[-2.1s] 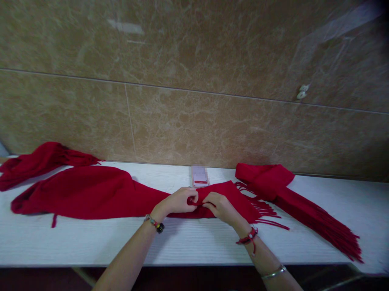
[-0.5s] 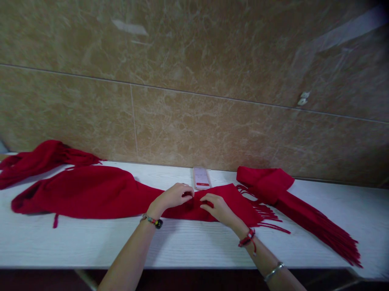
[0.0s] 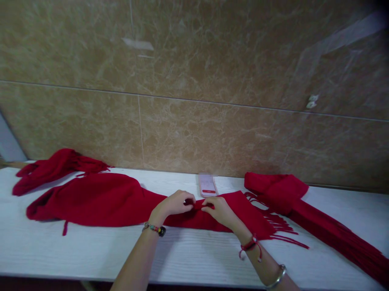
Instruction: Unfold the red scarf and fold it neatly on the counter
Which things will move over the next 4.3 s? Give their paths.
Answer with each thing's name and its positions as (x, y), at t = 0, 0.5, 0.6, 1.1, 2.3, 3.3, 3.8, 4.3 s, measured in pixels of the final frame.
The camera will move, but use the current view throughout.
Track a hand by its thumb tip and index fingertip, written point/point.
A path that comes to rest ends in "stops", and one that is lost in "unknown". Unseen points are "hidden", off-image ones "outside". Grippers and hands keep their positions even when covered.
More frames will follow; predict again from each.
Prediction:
long red fringed scarf: (154, 205) (155, 203) (155, 203) (155, 200) (161, 216) (162, 220) (163, 219) (165, 203)
left hand: (191, 207)/(195, 208) (184, 205)/(190, 208) (184, 204)/(190, 206) (190, 198)/(193, 200) (174, 208)/(174, 208) (171, 210)/(176, 207) (173, 206)/(172, 208) (177, 183)/(176, 188)
right hand: (202, 208)/(200, 209) (203, 210)/(202, 211) (204, 210)/(202, 211) (197, 204)/(196, 203) (196, 208)/(193, 212) (197, 207)/(195, 211) (196, 206)/(195, 210) (198, 200)/(195, 202)

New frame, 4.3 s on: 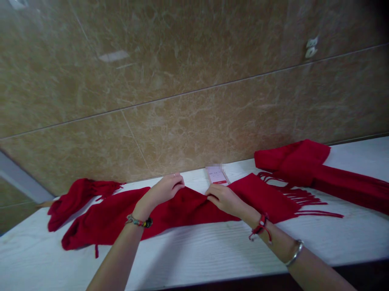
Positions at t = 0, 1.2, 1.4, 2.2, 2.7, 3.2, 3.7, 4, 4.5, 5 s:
long red fringed scarf: (175, 209) (185, 216) (186, 217) (187, 222) (190, 242) (193, 232) (194, 230) (190, 232) (193, 212) (190, 210)
left hand: (182, 186)/(182, 191) (178, 207)/(183, 201) (179, 209)/(187, 202) (179, 230)/(179, 225) (182, 247)/(185, 243) (184, 214)/(183, 212) (189, 216)/(193, 202) (181, 249)/(185, 222) (182, 220)/(186, 205) (176, 215)/(181, 206)
right hand: (208, 197)/(206, 199) (207, 202)/(205, 204) (207, 204)/(204, 206) (207, 219)/(205, 222) (221, 251)/(218, 254) (230, 250)/(225, 250) (228, 238)/(222, 240) (231, 229)/(223, 219) (251, 207)/(246, 193) (253, 202)/(250, 191)

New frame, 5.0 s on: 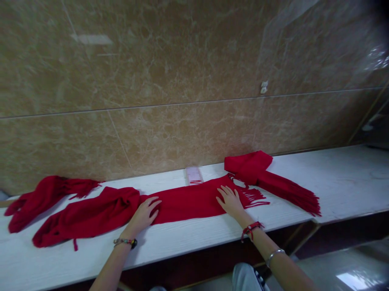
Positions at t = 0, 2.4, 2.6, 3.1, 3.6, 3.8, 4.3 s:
long red fringed scarf: (170, 205) (150, 209) (151, 208) (150, 210) (151, 211) (150, 210) (161, 210)
left hand: (157, 209)/(161, 202) (89, 195)/(90, 187) (125, 212)/(126, 201) (115, 203)/(118, 200) (116, 202)/(116, 195) (120, 204)/(122, 194) (159, 206)/(162, 200)
right hand: (218, 197)/(217, 189) (165, 209)/(163, 201) stops

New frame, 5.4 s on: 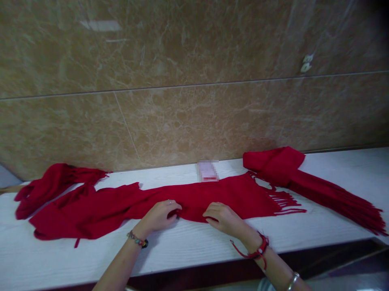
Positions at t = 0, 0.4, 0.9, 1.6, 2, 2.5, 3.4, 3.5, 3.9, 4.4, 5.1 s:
long red fringed scarf: (170, 195) (171, 195) (171, 195) (170, 194) (174, 198) (175, 196) (173, 196) (174, 196) (173, 207) stops
left hand: (175, 216)/(183, 211) (180, 220)/(183, 213) (174, 216)/(184, 210) (180, 210)/(182, 210) (182, 220)/(182, 223) (184, 216)/(187, 218) (189, 226)/(195, 223) (186, 216)/(192, 216) (185, 192)/(185, 189) (188, 192)/(188, 185) (182, 191)/(182, 188)
right hand: (206, 220)/(203, 221) (208, 217)/(203, 218) (209, 216)/(201, 213) (224, 214)/(215, 214) (230, 221)/(226, 223) (233, 219)/(225, 218) (222, 227)/(216, 223) (216, 227)/(212, 223) (213, 224)/(209, 223) (212, 226)/(210, 224) (208, 227)/(203, 223)

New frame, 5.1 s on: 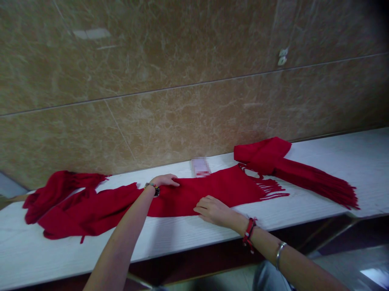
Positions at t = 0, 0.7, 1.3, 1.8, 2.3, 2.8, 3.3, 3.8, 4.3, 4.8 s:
left hand: (177, 187)/(177, 184) (173, 186)/(175, 182) (173, 186)/(173, 183) (169, 182)/(172, 179) (165, 184)/(168, 180) (166, 203)/(168, 190) (154, 215)/(162, 211) (127, 204)/(135, 199) (127, 216)/(134, 212) (152, 207)/(157, 197)
right hand: (199, 215)/(195, 213) (189, 214)/(188, 216) (185, 216)/(185, 217) (183, 212)/(184, 213) (182, 214)/(182, 215) (184, 213)/(175, 210) (184, 214)/(177, 211) (187, 204)/(183, 203) (187, 204)/(184, 204) (188, 200)/(184, 199)

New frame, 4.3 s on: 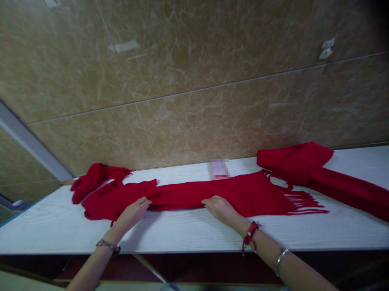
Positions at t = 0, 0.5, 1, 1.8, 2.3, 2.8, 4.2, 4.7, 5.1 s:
left hand: (149, 208)/(154, 205) (171, 203)/(176, 194) (165, 213)/(174, 208) (155, 211)/(158, 207) (145, 203)/(151, 198) (150, 212)/(153, 199) (145, 209)/(151, 207) (175, 208)/(174, 202) (166, 200)/(171, 198)
right hand: (206, 205)/(202, 204) (207, 201)/(202, 199) (204, 211)/(199, 209) (205, 210)/(201, 212) (208, 199)/(203, 198) (209, 197)/(204, 196) (212, 195)/(206, 191) (182, 198)/(180, 198) (187, 194)/(182, 191)

